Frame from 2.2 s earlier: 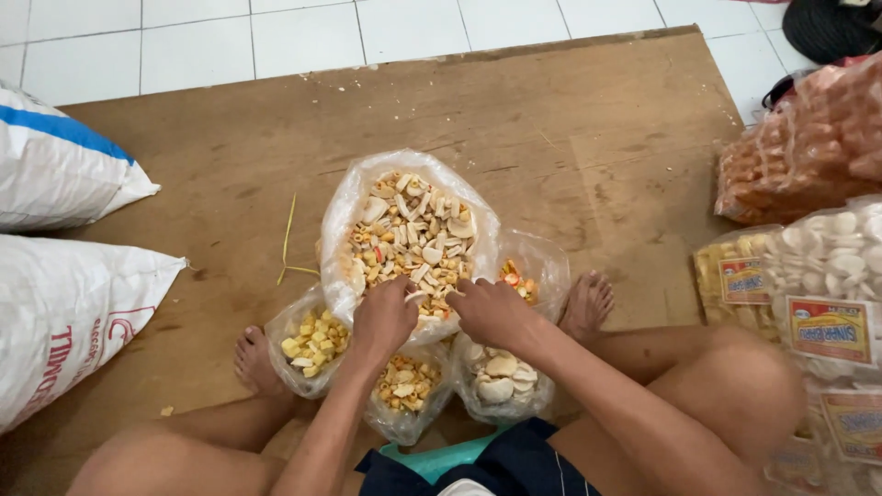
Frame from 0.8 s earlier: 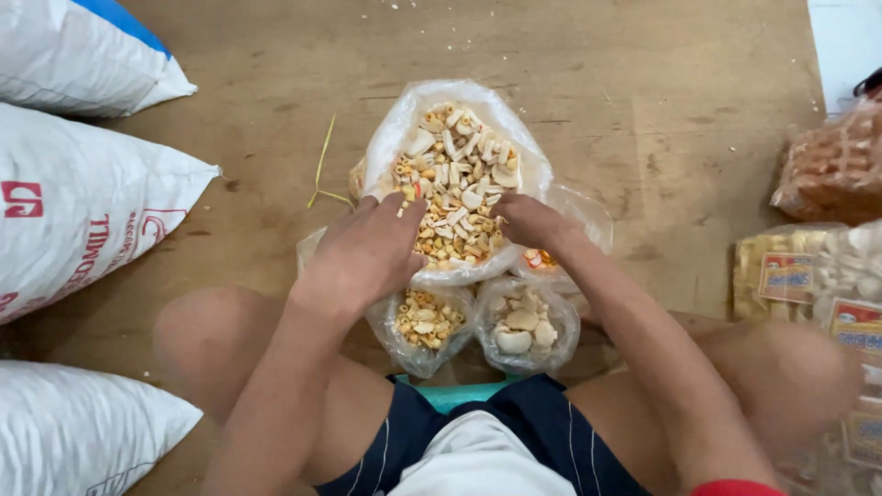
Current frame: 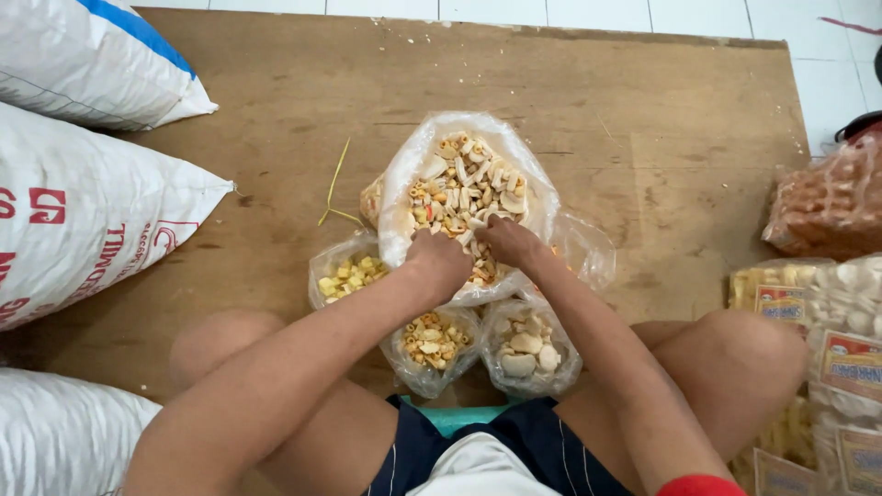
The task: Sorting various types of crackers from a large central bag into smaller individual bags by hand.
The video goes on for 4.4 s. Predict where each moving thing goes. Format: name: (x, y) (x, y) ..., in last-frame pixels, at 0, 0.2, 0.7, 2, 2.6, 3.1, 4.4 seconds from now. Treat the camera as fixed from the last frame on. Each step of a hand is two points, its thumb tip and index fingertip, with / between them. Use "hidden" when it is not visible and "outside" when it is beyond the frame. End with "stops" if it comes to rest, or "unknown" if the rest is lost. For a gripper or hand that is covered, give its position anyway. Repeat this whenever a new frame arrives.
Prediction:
left hand: (445, 280)/(450, 275) (432, 282)/(432, 278) (438, 278)/(438, 279) (420, 293)/(429, 265) (417, 283)/(427, 266) (413, 266)/(418, 244) (422, 279)/(421, 256)
right hand: (491, 246)/(474, 240) (492, 247)/(474, 241) (480, 252)/(468, 244) (458, 343)/(460, 334) (464, 332)/(453, 314) (504, 243)/(492, 241) (506, 266)/(504, 268)

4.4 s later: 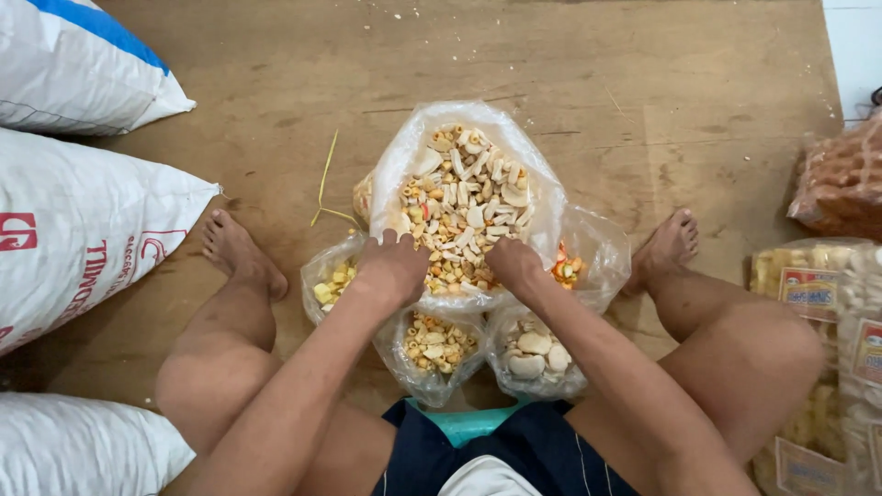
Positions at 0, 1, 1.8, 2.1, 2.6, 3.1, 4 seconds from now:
handful of small yellow ring crackers: hidden (490, 281) (462, 343) (453, 354) (448, 353) hidden hidden
left hand: (416, 292)/(415, 265) (476, 280)/(483, 260) (459, 352)/(449, 341) (439, 377)/(441, 361) (436, 359)/(433, 339) (445, 359)/(437, 339) (424, 330)/(426, 307)
right hand: (508, 265)/(507, 266) (490, 297)/(477, 266) (444, 378)/(443, 346) (436, 389)/(430, 357) (445, 377)/(440, 358) (437, 374)/(443, 362) (485, 279)/(470, 261)

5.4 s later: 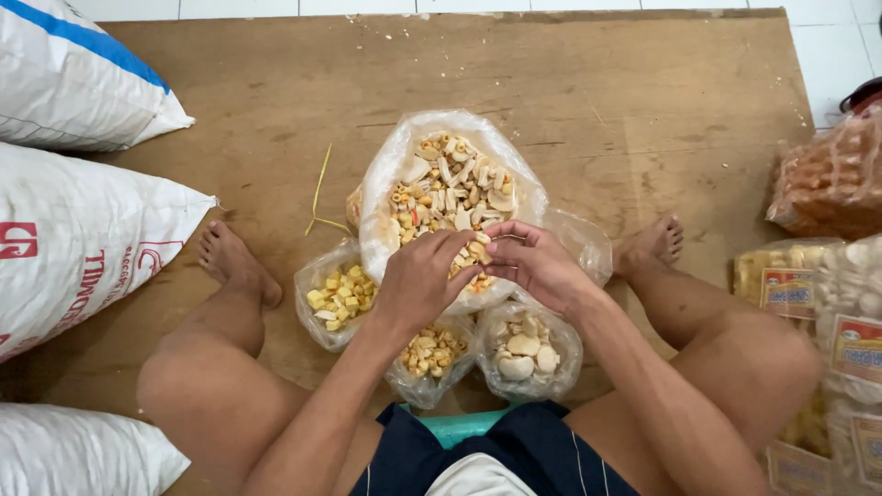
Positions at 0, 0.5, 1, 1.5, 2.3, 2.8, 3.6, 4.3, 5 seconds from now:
small white cracker piece: (481, 238) (472, 230) (466, 229) (510, 287) hidden hidden hidden hidden hidden
pale yellow stick cracker: (474, 252) (467, 245) (470, 251) (444, 237) (500, 297) hidden hidden hidden hidden
left hand: (476, 269)/(476, 236) (469, 256)/(467, 225) (468, 258)/(471, 242) (441, 249)/(437, 231) (466, 243)/(462, 249) (390, 197)/(450, 231) (330, 190)/(394, 202) (474, 259)/(439, 181) (469, 249)/(433, 184)
right hand: (488, 248)/(485, 234) (478, 235)/(476, 222) (477, 237)/(478, 227) (521, 294)/(509, 281) (508, 300)/(491, 287) (508, 279)/(495, 268) (463, 258)/(453, 235) (455, 255)/(446, 203) (477, 239)/(464, 194)

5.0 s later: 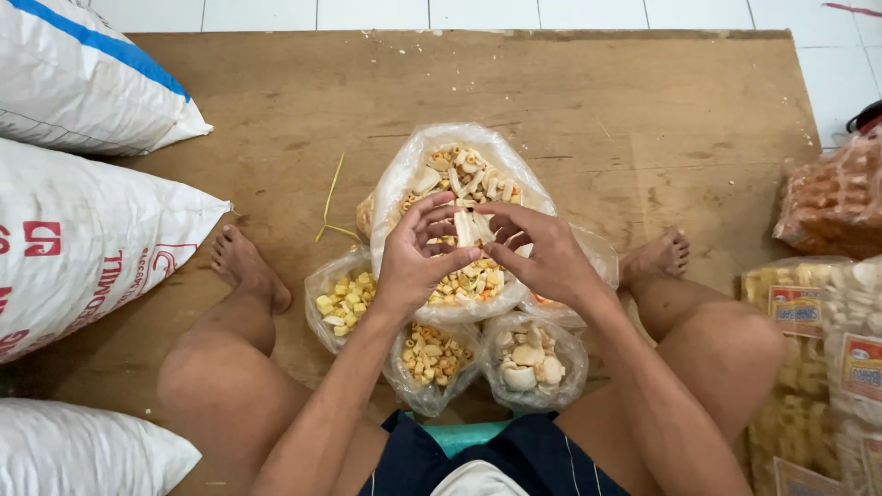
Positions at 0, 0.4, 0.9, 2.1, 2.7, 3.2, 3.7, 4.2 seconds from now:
bunch of long white crackers: (469, 229) (468, 227) (466, 222) (459, 223) (481, 222) (525, 298) hidden hidden
left hand: (483, 258)/(448, 195) (477, 262)/(455, 215) (482, 248)/(449, 200) (473, 244)/(444, 200) (490, 241)/(470, 202) (492, 264)/(472, 215) (439, 222)/(429, 205) (432, 224)/(427, 209)
right hand: (490, 249)/(478, 205) (484, 242)/(481, 197) (476, 235)/(474, 195) (473, 233)/(462, 205) (489, 234)/(478, 219) (537, 306)/(522, 312) (515, 336)/(507, 328) (474, 279)/(457, 262)

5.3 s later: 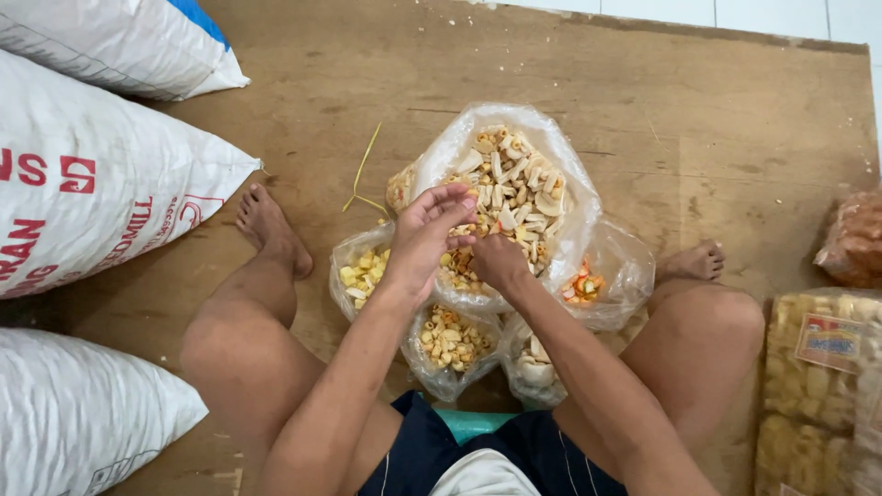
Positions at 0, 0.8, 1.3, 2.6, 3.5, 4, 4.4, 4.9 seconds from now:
left hand: (472, 205)/(466, 190) (534, 221)/(526, 212) (510, 207)/(511, 201) (475, 178)/(487, 189) (460, 181)/(473, 192) (443, 181)/(460, 191) (437, 172)/(461, 172) (510, 195)/(460, 130)
right hand: (476, 265)/(474, 242) (525, 238)/(528, 206) (550, 281)/(537, 268) (569, 310)/(571, 298) (521, 266)/(519, 265) (509, 257)/(505, 246) (553, 190)/(612, 123) (579, 186)/(662, 137)

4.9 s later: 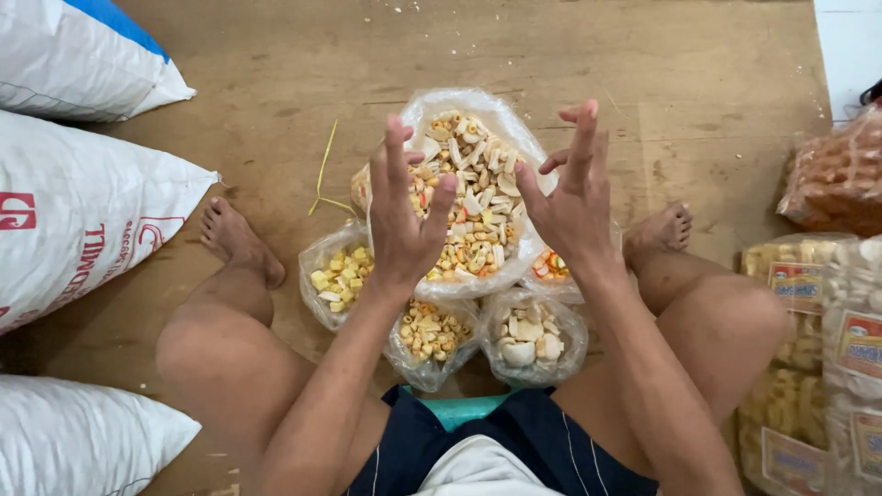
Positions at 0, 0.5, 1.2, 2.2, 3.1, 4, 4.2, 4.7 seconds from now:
round white cracker: hidden hidden hidden (439, 197) (414, 203) (454, 201) stops
left hand: (450, 178)/(389, 117) (463, 183)/(405, 141) (433, 240)/(435, 203) (434, 218)/(440, 187) (412, 224)/(410, 188) (473, 226)/(445, 186) stops
right hand: (525, 161)/(593, 101) (523, 153)/(577, 102) (467, 216)/(458, 196) (479, 224)/(477, 221) (488, 225)/(483, 227) (492, 202)/(486, 166) (492, 203)/(487, 172) (488, 200)/(488, 163)

